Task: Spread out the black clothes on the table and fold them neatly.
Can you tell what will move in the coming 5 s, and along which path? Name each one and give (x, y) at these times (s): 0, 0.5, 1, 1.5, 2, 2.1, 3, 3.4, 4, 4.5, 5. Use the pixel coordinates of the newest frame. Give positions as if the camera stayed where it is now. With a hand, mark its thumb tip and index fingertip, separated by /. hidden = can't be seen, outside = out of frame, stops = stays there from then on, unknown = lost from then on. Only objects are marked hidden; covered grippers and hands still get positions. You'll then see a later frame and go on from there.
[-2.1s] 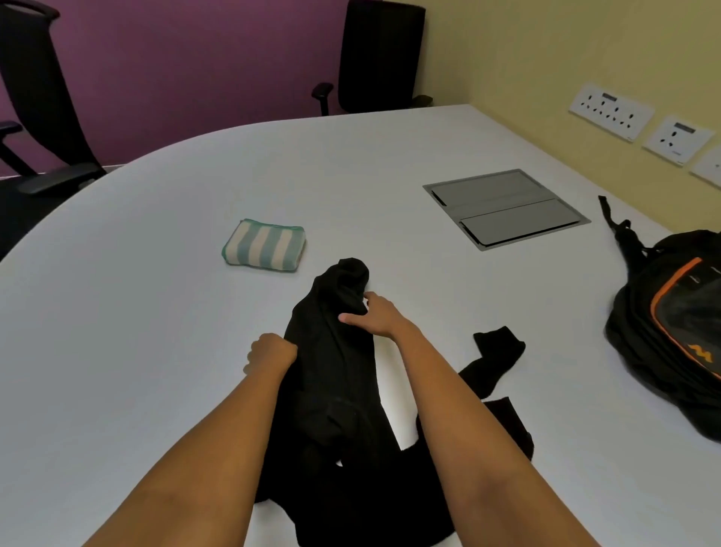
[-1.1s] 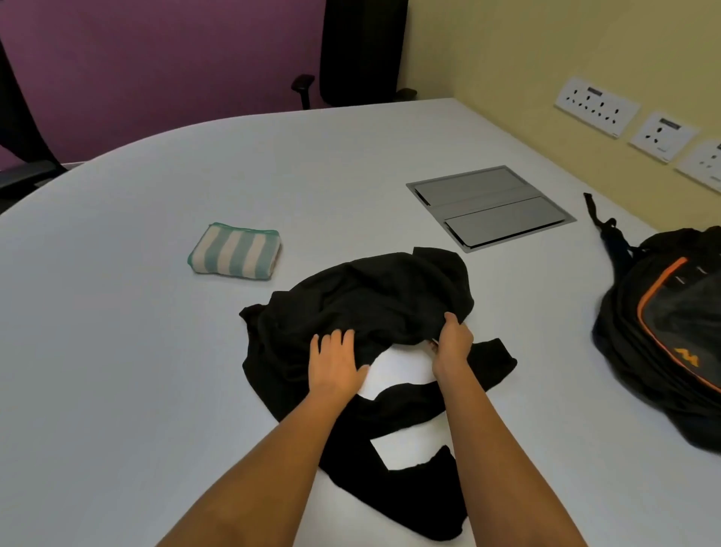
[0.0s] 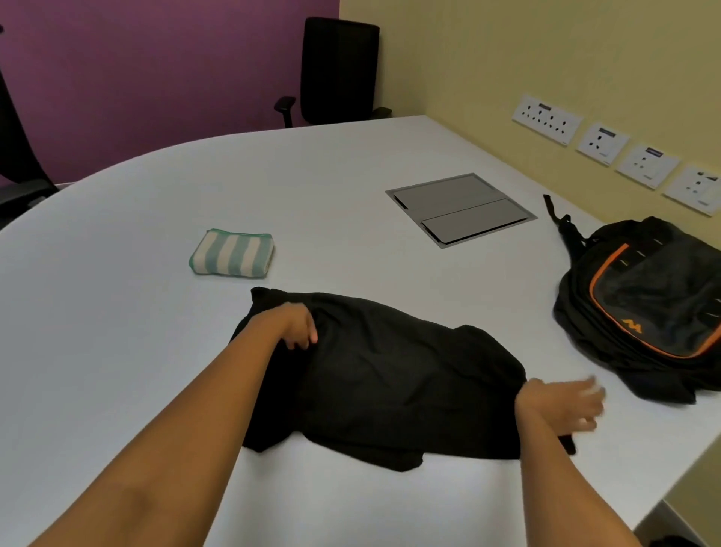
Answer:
black long-sleeved turtleneck top: (383, 383) (384, 384) (391, 333) (391, 359) (386, 345) (388, 330) (385, 325) (389, 319) (384, 327) (381, 331) (378, 328)
left hand: (303, 344)/(315, 342) (310, 291)/(309, 286) (307, 246)/(304, 241) (317, 263)/(300, 262) (304, 227)/(300, 234) (305, 211)/(305, 212) (317, 231)/(310, 231) (299, 293)/(287, 296) (295, 300)/(285, 310) (345, 313)/(322, 289) (283, 283)/(279, 286)
right hand: (543, 384)/(584, 376) (447, 328)/(444, 312) (473, 288)/(468, 289) (463, 300)/(467, 297) (450, 302)/(444, 308) (451, 308)/(446, 314) (360, 230)/(359, 239) (396, 200)/(397, 210) (352, 183)/(351, 172) (414, 297)/(420, 290) (448, 336)/(443, 320)

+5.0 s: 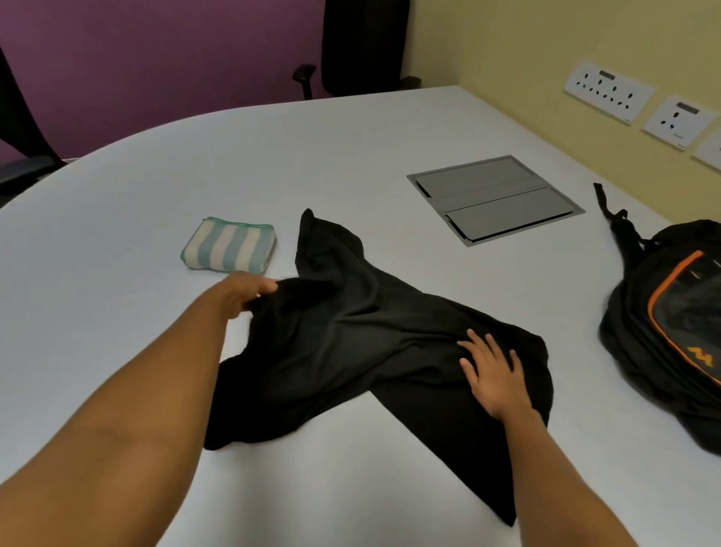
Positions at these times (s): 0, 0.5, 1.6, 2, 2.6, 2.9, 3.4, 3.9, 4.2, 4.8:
black long-sleeved turtleneck top: (383, 344) (392, 320) (391, 328) (399, 333) (413, 348) (426, 376) (366, 390) (397, 373) (411, 387) (407, 393)
left hand: (275, 288)/(272, 290) (288, 268)/(285, 255) (338, 314)/(348, 313) (336, 333)/(340, 319) (291, 325)/(278, 335) (283, 316)/(309, 365) (279, 368)/(281, 381) (349, 382)/(338, 354) (348, 386)/(332, 356) (332, 384)/(317, 352)
right hand: (466, 357)/(461, 337) (466, 340)/(468, 330) (544, 358)/(545, 341) (356, 419)/(355, 373) (369, 345)/(366, 354) (324, 328)/(307, 348) (300, 442)/(299, 424) (497, 419)/(511, 396) (526, 436)/(545, 476) (481, 396)/(500, 369)

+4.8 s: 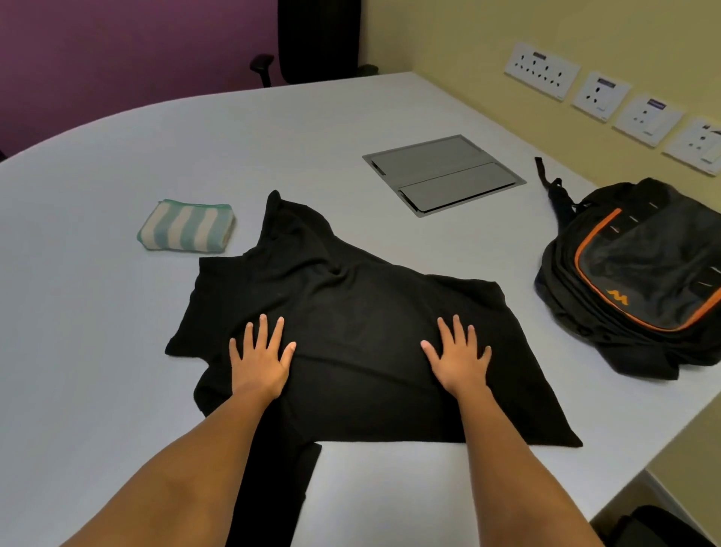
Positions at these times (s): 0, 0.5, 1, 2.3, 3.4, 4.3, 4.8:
black long-sleeved turtleneck top: (360, 344) (338, 360) (341, 361) (361, 355) (363, 366) (358, 359) (355, 348)
left hand: (290, 341)/(275, 314) (248, 308)/(238, 317) (284, 269)/(271, 256) (316, 249)/(322, 253) (349, 266)/(348, 266) (343, 274)/(342, 257) (309, 259)/(299, 246)
right hand: (425, 340)/(443, 317) (417, 315)/(427, 304) (407, 287)/(415, 271) (445, 284)/(445, 273) (480, 295)/(483, 297) (461, 265)/(468, 275) (472, 245)/(484, 237)

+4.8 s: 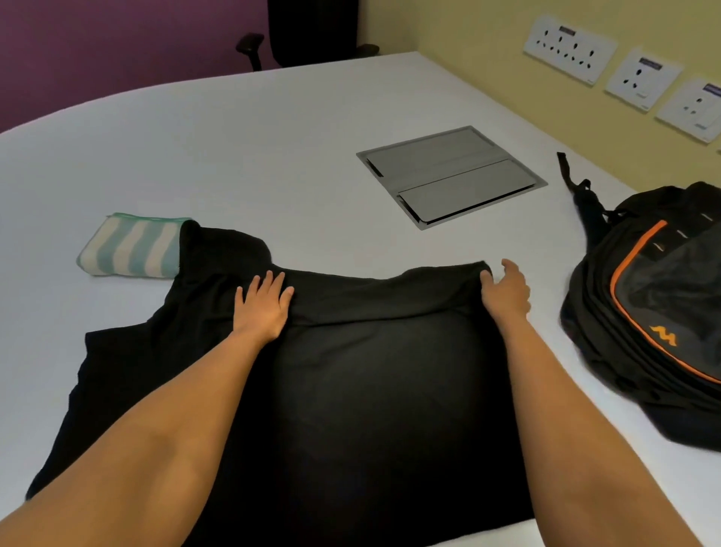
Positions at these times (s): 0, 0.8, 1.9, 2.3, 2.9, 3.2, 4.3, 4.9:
black long-sleeved turtleneck top: (344, 400) (343, 374) (335, 433) (318, 411) (300, 376) (300, 387) (281, 429) (266, 418)
left hand: (288, 288)/(278, 270) (293, 289)/(281, 268) (219, 423)/(210, 419) (184, 271)/(175, 276) (131, 206)/(135, 216) (154, 243)/(158, 245) (140, 449)/(128, 410) (110, 463)/(99, 424)
right hand: (489, 272)/(503, 261) (427, 300)/(437, 278) (495, 428)/(513, 407) (374, 299)/(384, 277) (332, 286)/(338, 263) (330, 287)/(338, 263) (306, 450)/(320, 405) (288, 465)/(299, 417)

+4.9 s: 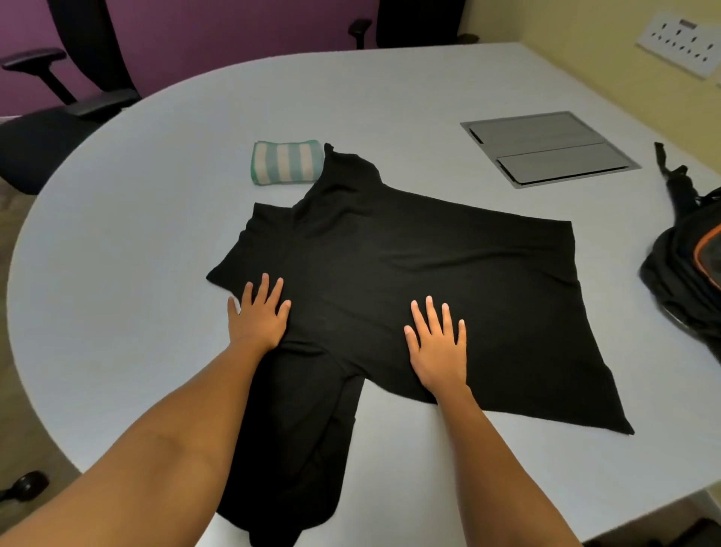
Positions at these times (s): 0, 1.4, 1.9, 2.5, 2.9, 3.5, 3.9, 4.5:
black long-sleeved turtleneck top: (394, 293) (409, 348) (413, 370) (388, 296) (398, 308) (402, 309) (405, 311) (426, 309)
left hand: (285, 299)/(276, 275) (242, 385)/(250, 395) (179, 316)/(201, 307) (140, 323)/(135, 324) (251, 356)/(227, 355) (218, 361)/(199, 362) (301, 381)/(273, 374) (217, 348)/(198, 334)
right hand: (409, 327)/(418, 299) (302, 427)/(303, 458) (250, 311)/(236, 303) (460, 373)/(475, 358) (449, 380)/(471, 350) (520, 382)/(542, 359) (564, 396)/(586, 389) (588, 406)/(581, 402)

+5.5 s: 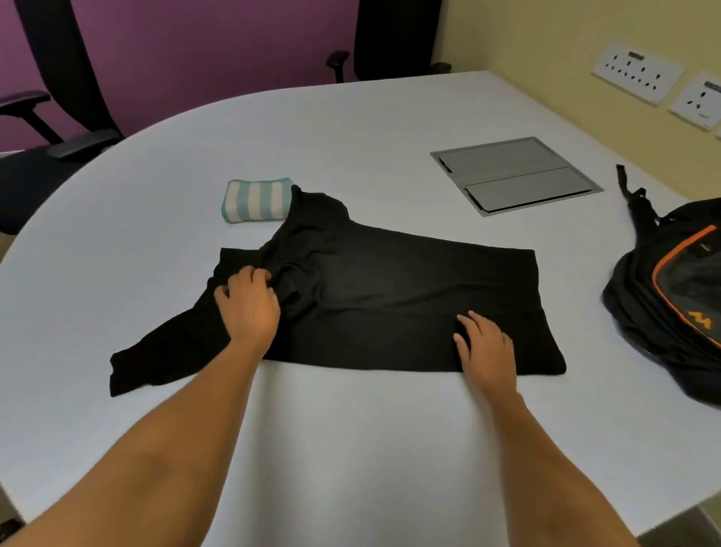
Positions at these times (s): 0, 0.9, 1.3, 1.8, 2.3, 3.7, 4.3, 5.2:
black long-sleeved turtleneck top: (372, 299) (379, 299) (377, 297) (378, 294) (365, 297) (370, 301) (382, 303) (392, 295)
left hand: (268, 290)/(263, 275) (259, 314)/(220, 296) (184, 338)/(183, 339) (153, 240)/(136, 212) (228, 325)/(209, 325) (290, 287)/(295, 283) (288, 272)/(297, 272) (307, 232)/(310, 223)
right hand: (459, 334)/(463, 315) (454, 324)/(463, 317) (426, 333)/(439, 318) (433, 342)/(439, 318) (396, 340)/(404, 316) (467, 327)/(477, 304) (506, 348)/(519, 326) (304, 260)/(318, 225)

